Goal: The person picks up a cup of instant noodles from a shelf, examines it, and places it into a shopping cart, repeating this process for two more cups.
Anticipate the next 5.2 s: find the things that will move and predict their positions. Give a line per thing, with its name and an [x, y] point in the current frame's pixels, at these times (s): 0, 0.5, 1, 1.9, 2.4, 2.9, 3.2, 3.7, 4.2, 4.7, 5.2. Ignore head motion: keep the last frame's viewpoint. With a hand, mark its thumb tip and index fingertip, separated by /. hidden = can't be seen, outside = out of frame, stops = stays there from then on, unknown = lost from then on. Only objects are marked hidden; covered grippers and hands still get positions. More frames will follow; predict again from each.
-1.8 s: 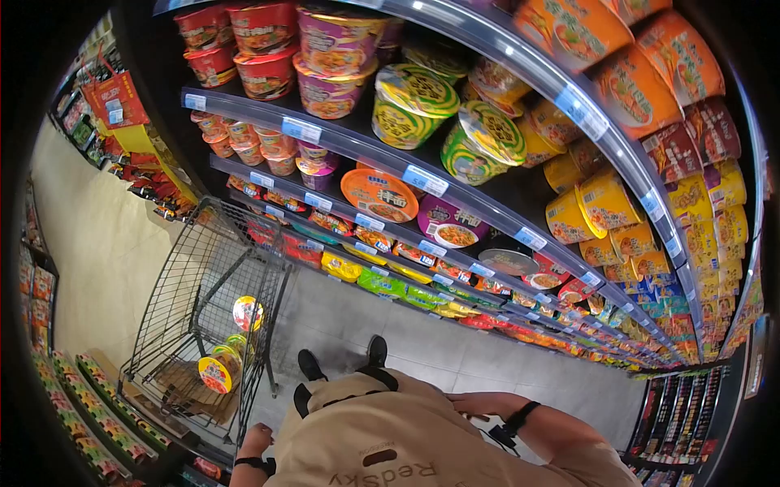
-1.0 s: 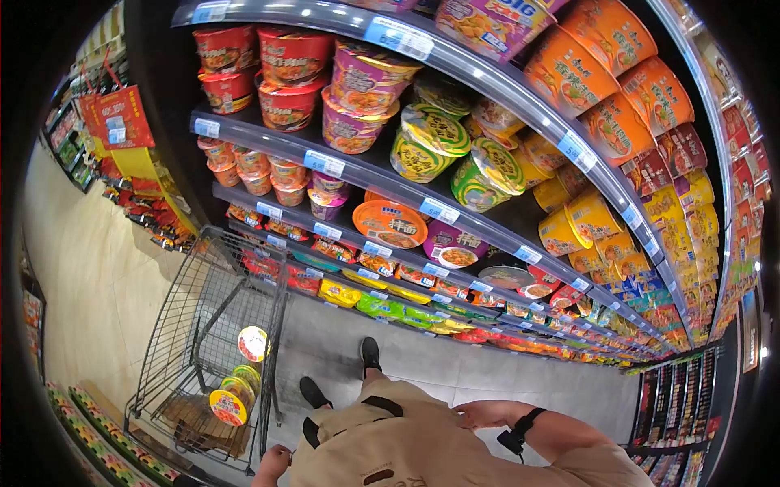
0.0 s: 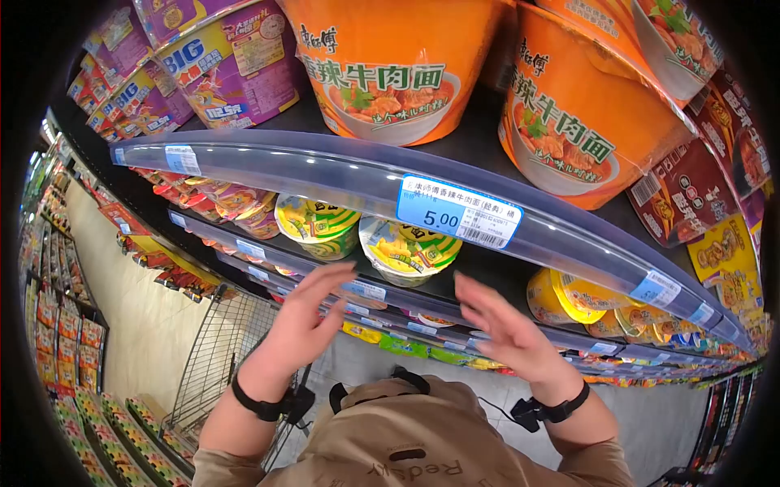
green and yellow noodle cup: [408, 250] [423, 263] [295, 371] [235, 445] [238, 397] [268, 385] [270, 385] [265, 380] stops
left hand: [339, 301]/[354, 274] [373, 337]/[359, 263] [272, 416]/[249, 374] [227, 463]/[229, 460] [227, 412]/[232, 416] [259, 391]/[263, 399] [261, 397]/[265, 399] [243, 409]/[246, 405] [218, 440]/[220, 434] [207, 388]/[210, 382] [262, 267]/[265, 235]
right hand: [475, 350]/[456, 300] [503, 316]/[485, 247] [380, 416]/[336, 367] [222, 450]/[223, 434] [232, 387]/[231, 380] [258, 377]/[260, 374] [261, 372]/[259, 372] [253, 365]/[253, 363] [324, 371]/[323, 365] [348, 344]/[340, 329] [387, 266]/[382, 227]

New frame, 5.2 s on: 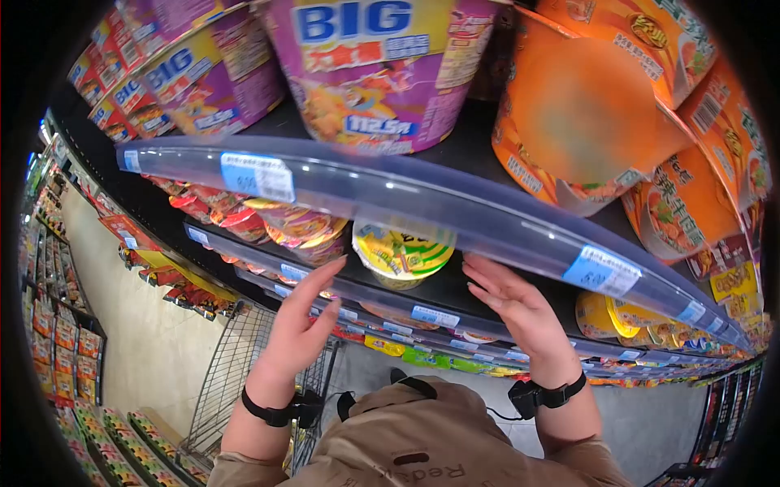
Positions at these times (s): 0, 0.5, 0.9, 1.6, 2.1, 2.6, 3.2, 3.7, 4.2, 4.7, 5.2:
green and yellow noodle cup: [402, 252] [416, 271] [392, 321] [258, 451] [242, 446] [274, 417] [273, 408] stops
yellow noodle cup: [266, 452] [266, 452] [266, 452] [266, 452] [266, 452] [266, 452] [266, 452] [268, 452] [270, 458] [222, 446] [295, 432]
left hand: [339, 304]/[342, 268] [383, 307]/[372, 242] [352, 398]/[340, 332] [252, 480]/[242, 459] [239, 471]/[241, 458] [272, 433]/[278, 430] [270, 436]/[269, 429] [256, 457]/[255, 458] [249, 463]/[248, 459] [216, 474]/[188, 439] [271, 434]/[276, 408]
right hand: [493, 304]/[474, 260] [482, 307]/[476, 261] [480, 362]/[431, 288] [284, 461]/[261, 431] [247, 444]/[243, 432] [270, 409]/[274, 404] [274, 385]/[277, 388] [261, 437]/[267, 435] [258, 451]/[265, 448] [223, 431]/[228, 436] [316, 442]/[320, 440]

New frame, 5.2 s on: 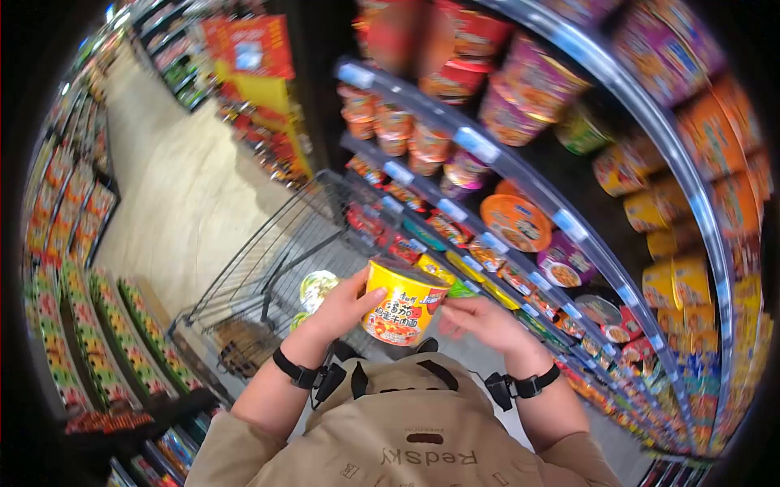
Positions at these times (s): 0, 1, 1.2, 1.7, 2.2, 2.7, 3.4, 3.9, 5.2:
yellow noodle cup: [401, 303] [649, 250] [648, 254] [640, 267] [646, 251] stops
left hand: [385, 293]/[390, 268] [639, 264]/[643, 220] [646, 257]/[644, 222] [631, 256]/[636, 231] [416, 343]/[411, 338] [408, 449]/[403, 449] [408, 457]/[406, 458] [403, 460]/[402, 462] [279, 369]/[289, 373]
right hand: [444, 310]/[433, 316] [660, 304]/[666, 268] [663, 288]/[668, 263] [651, 295]/[661, 273] [652, 320]/[643, 306] [608, 303]/[586, 292] [517, 291]/[490, 282] [491, 278]/[471, 274] [414, 273]/[403, 276]

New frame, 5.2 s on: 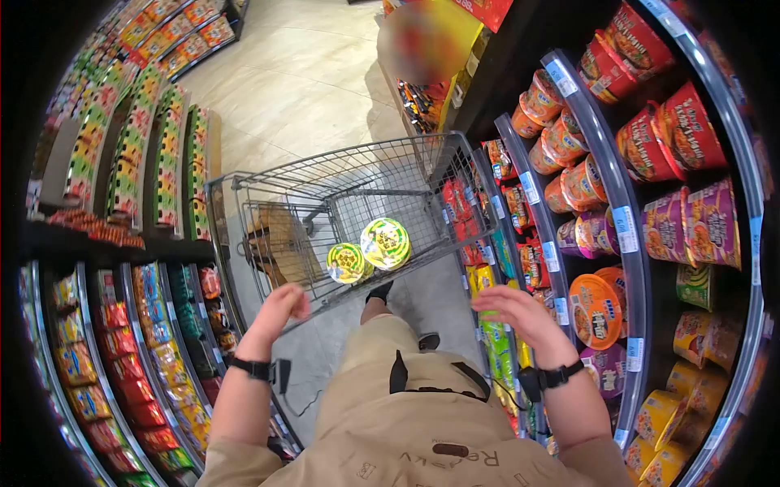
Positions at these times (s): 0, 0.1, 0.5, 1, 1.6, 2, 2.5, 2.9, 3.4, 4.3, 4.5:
green and yellow noodle cup: [385, 242] [385, 242] [387, 244] [443, 267] [601, 398] [649, 410] [664, 375] [658, 381] [671, 372] stops
left hand: [300, 291]/[306, 301] [316, 248]/[323, 255] [363, 238]/[365, 236] [396, 263]/[436, 215] [588, 420]/[617, 358] [622, 436]/[675, 373] [658, 381]/[680, 353] [653, 377]/[674, 353] [648, 374]/[678, 355] [372, 300]/[379, 296] [307, 271]/[311, 270]
right hand: [496, 299]/[482, 292] [461, 276]/[449, 270] [394, 245]/[393, 241] [471, 277]/[455, 285] [603, 446]/[609, 415] [627, 460]/[646, 427] [654, 421]/[672, 396] [642, 426]/[665, 402] [597, 484]/[619, 457] [562, 418]/[561, 392] [540, 362]/[533, 334]

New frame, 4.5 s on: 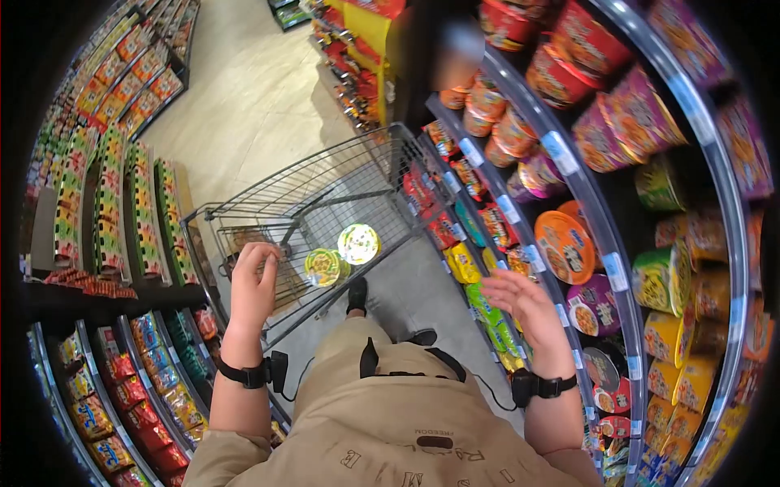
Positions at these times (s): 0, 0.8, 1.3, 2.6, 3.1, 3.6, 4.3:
green and yellow noodle cup: [358, 245] [356, 240] [355, 222] [621, 313] [654, 240] [647, 216] [638, 222]
left hand: [272, 257]/[275, 256] [343, 250]/[340, 237] [335, 257]/[328, 222] [596, 350]/[612, 249] [647, 270]/[649, 173] [641, 227]/[638, 163] [629, 222]/[636, 183]
right hand: [509, 296]/[495, 272] [364, 234]/[378, 229] [371, 211]/[374, 202] [615, 394]/[641, 337] [640, 335]/[668, 281] [643, 295]/[671, 250] [632, 284]/[662, 248]

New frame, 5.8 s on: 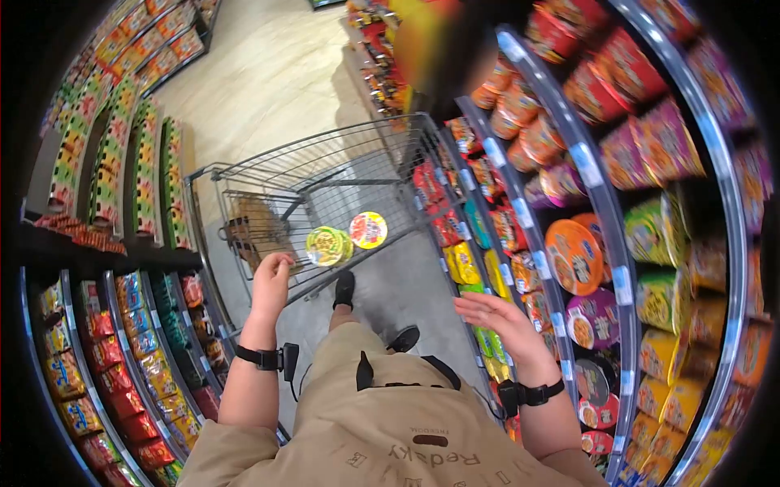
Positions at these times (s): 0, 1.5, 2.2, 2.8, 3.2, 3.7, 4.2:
green and yellow noodle cup: [324, 246] [311, 229] [547, 354] [668, 346] [710, 269] [698, 241] [692, 236]
left hand: [286, 262]/[288, 262] [288, 234]/[298, 212] [510, 369]/[534, 295] [642, 363]/[668, 298] [689, 262]/[698, 208] [673, 249]/[688, 203] [663, 230]/[675, 202]
right hand: [480, 314]/[465, 295] [339, 230]/[335, 237] [560, 375]/[547, 353] [631, 383]/[657, 351] [684, 310]/[705, 291] [694, 272]/[705, 270] [679, 275]/[703, 273]

